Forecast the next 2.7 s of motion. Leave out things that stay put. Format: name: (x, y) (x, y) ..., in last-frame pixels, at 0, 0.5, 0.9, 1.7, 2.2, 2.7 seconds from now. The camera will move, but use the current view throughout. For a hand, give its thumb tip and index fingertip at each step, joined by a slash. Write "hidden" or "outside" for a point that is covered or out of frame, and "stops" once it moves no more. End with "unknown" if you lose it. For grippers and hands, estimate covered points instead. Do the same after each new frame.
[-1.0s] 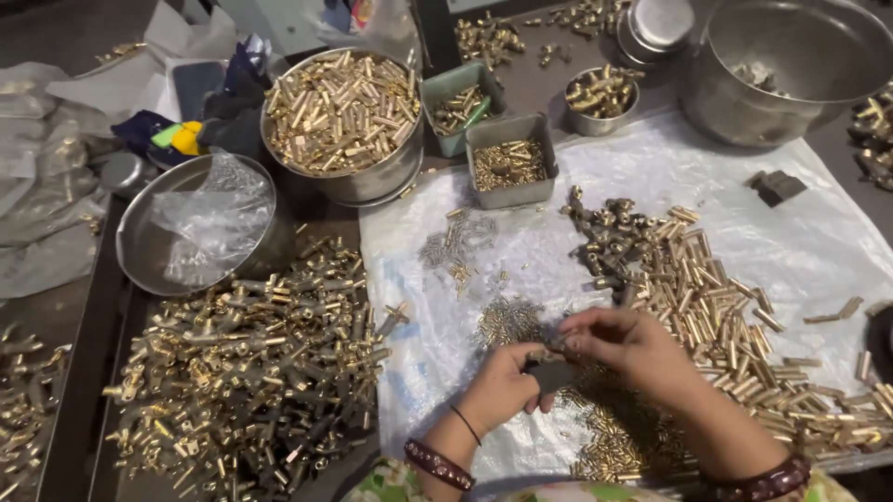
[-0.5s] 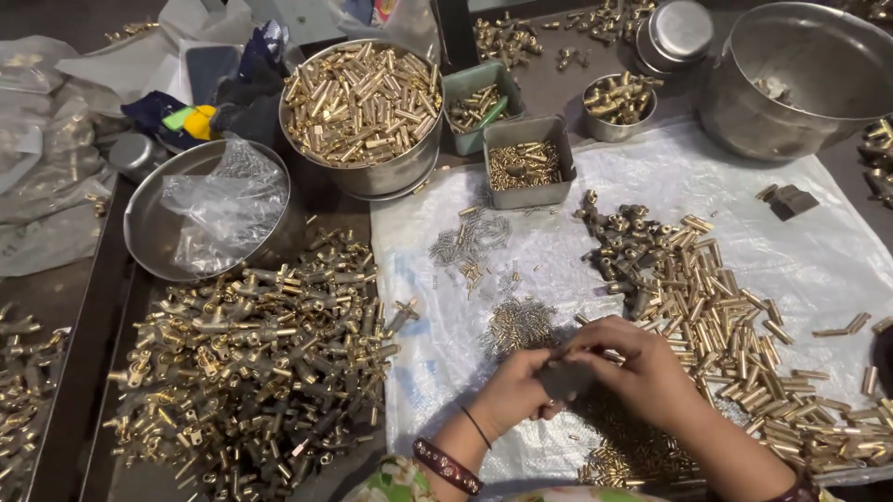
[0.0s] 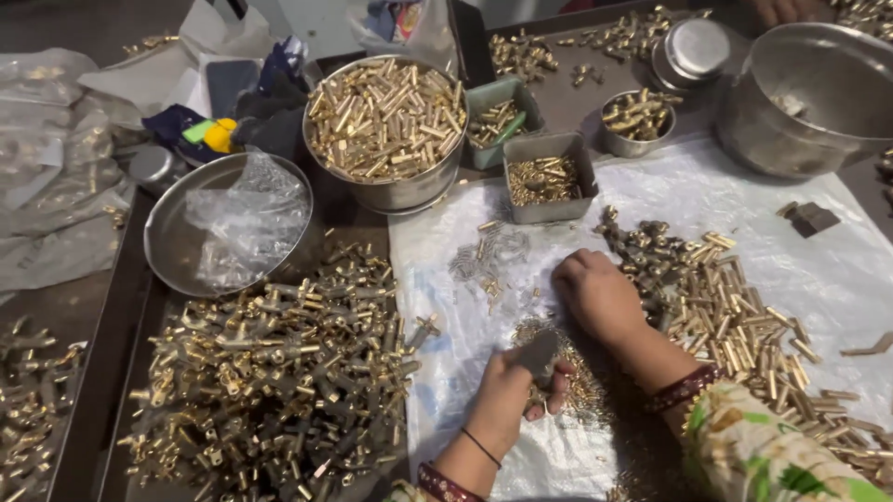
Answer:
small brass fitting: (548, 387) (531, 391) (538, 396) (541, 403) (544, 402) (552, 409)
left hand: (545, 346)/(564, 371) (524, 335)/(548, 366) (530, 342)/(548, 354) (531, 359)/(550, 365) (534, 355)/(564, 361) (546, 355)/(566, 379)
right hand: (560, 284)/(560, 277) (564, 371)/(558, 354) (564, 382)/(556, 356) (571, 388)/(565, 372) (572, 385)/(569, 371) (622, 344)/(625, 336)

